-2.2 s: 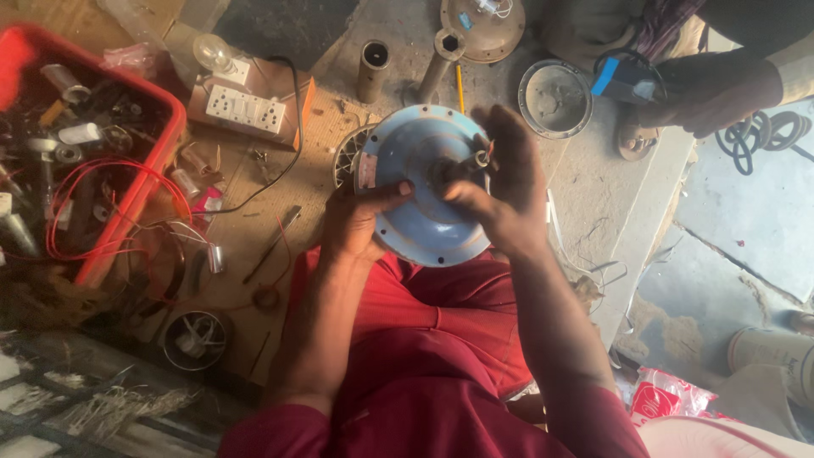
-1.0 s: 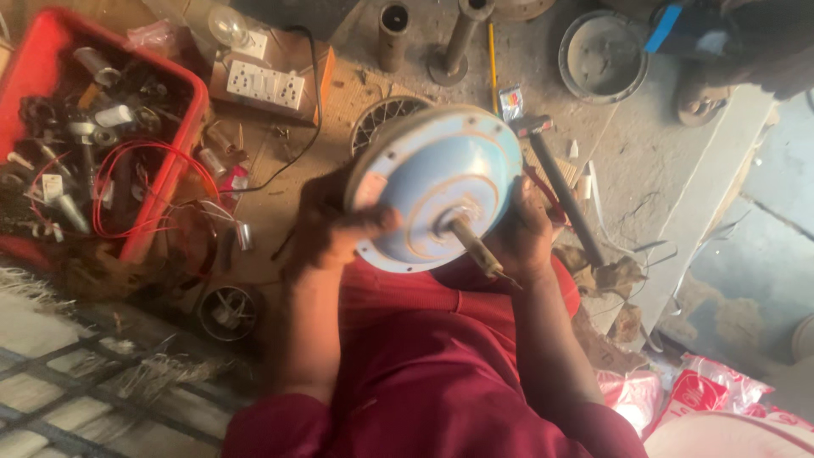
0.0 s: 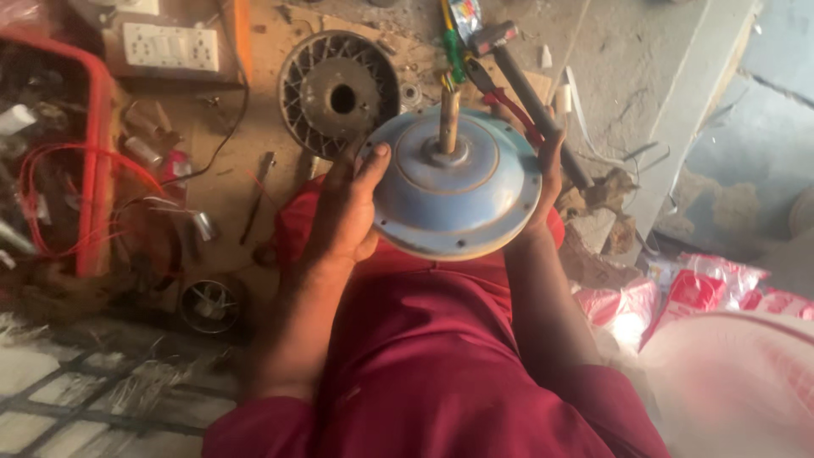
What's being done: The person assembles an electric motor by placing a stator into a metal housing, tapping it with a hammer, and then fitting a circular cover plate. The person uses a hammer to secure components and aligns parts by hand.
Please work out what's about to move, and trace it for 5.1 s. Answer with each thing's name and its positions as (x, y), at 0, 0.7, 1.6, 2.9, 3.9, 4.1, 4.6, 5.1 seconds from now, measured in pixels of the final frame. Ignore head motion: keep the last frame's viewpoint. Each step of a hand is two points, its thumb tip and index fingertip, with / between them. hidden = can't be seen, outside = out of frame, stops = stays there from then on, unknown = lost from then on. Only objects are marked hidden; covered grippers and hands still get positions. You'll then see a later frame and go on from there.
blue and cream fan motor housing with shaft: (448, 182) (474, 181) (482, 186) (393, 144) (392, 140) (388, 124) (384, 121) (388, 135)
left hand: (378, 150)/(375, 127) (330, 144)/(330, 147) (367, 139)/(384, 118) (361, 118)/(346, 125) (381, 112)/(337, 107) (373, 115)/(348, 108) (377, 131)/(345, 116) (383, 144)/(343, 118)
right hand: (565, 131)/(507, 93) (548, 165)/(509, 145) (520, 150)/(474, 140) (450, 105)/(431, 108) (437, 123)/(438, 113) (448, 99)/(436, 111) (439, 100)/(430, 105) (381, 65)/(388, 78)

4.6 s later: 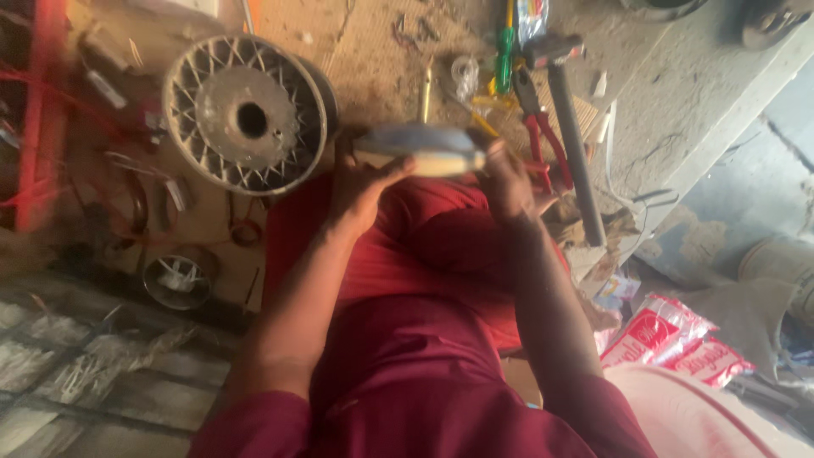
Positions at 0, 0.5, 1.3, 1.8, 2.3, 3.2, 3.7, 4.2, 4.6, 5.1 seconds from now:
blue and cream fan motor housing with shaft: (418, 150) (418, 164) (416, 158) (414, 160) (418, 155) (422, 110) (417, 92) (422, 101) (419, 94) (422, 104)
left hand: (410, 170)/(374, 130) (415, 190)/(371, 134) (412, 181)/(371, 129) (414, 185)/(365, 125) (419, 179)/(369, 124) (392, 100)/(352, 70) (388, 110)/(352, 79) (391, 112)/(350, 77) (389, 100)/(347, 66) (390, 127)/(356, 98)
right hand: (489, 146)/(474, 135) (428, 72)/(432, 84) (432, 91)/(414, 76) (434, 87)/(433, 71) (437, 73)/(428, 73) (464, 107)/(480, 74) (457, 108)/(487, 69) (462, 118)/(483, 82) (465, 98)/(488, 71) (482, 129)/(504, 105)

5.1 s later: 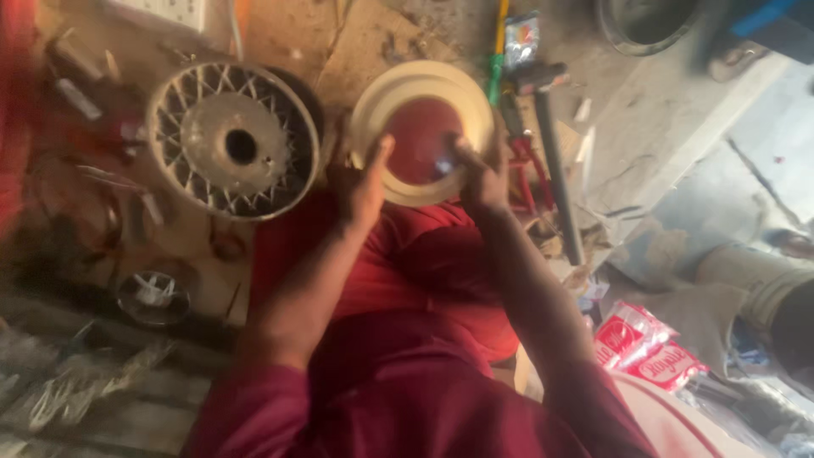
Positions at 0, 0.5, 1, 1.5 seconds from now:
blue and cream fan motor housing with shaft: (422, 132) (425, 134) (443, 133) (448, 127)
left hand: (392, 154)/(360, 125) (393, 143)/(355, 108) (393, 151)/(356, 116) (396, 164)/(357, 125)
right hand: (478, 158)/(497, 135) (474, 141)/(482, 120) (476, 149)/(505, 116) (491, 171)/(520, 121)

